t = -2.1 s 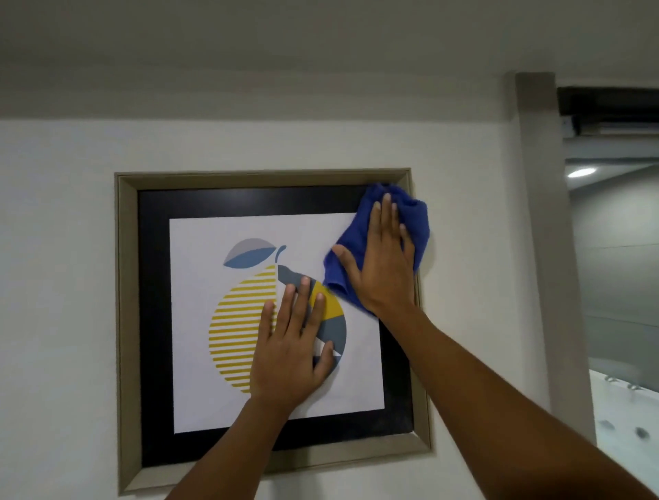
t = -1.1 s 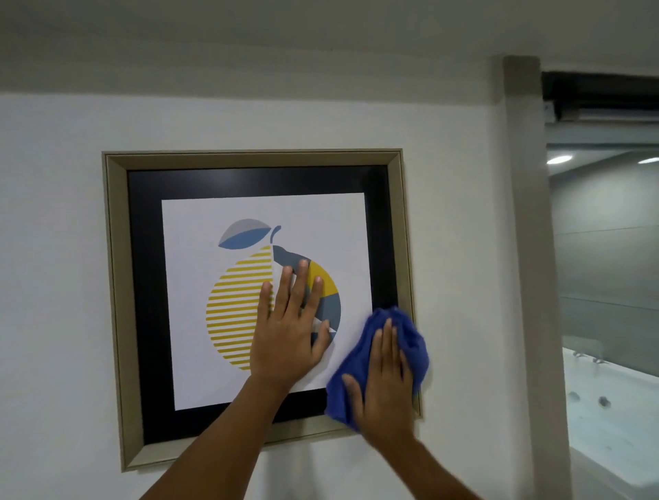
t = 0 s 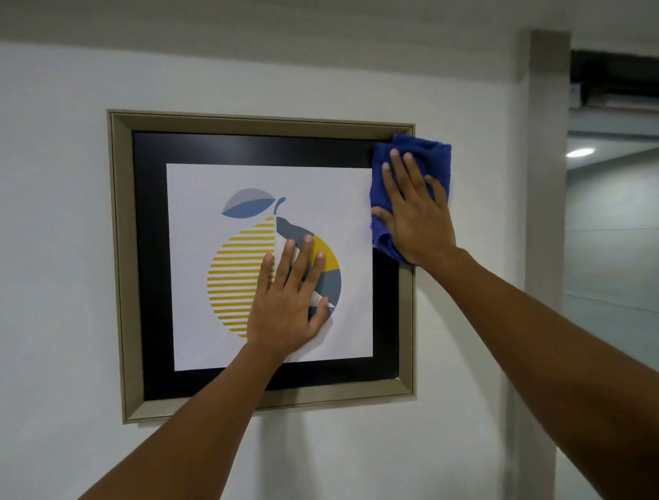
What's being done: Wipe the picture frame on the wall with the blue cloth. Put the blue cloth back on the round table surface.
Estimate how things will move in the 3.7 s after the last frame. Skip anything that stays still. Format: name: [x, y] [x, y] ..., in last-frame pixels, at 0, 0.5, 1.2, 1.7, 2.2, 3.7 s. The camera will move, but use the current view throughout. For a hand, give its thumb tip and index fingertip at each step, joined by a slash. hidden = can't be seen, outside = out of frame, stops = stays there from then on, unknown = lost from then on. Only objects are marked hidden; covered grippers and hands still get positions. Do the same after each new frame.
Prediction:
blue cloth: [411, 196] [402, 360] [402, 364] [379, 193] [391, 323] outside
left hand: [323, 294]/[315, 249] [325, 295]/[315, 248] [327, 297]/[316, 252] [328, 298]/[316, 251] [327, 298]/[316, 252] outside
right hand: [377, 206]/[392, 165] [374, 348]/[393, 308] [374, 342]/[386, 327] [353, 175]/[370, 148] [359, 320]/[379, 285] outside

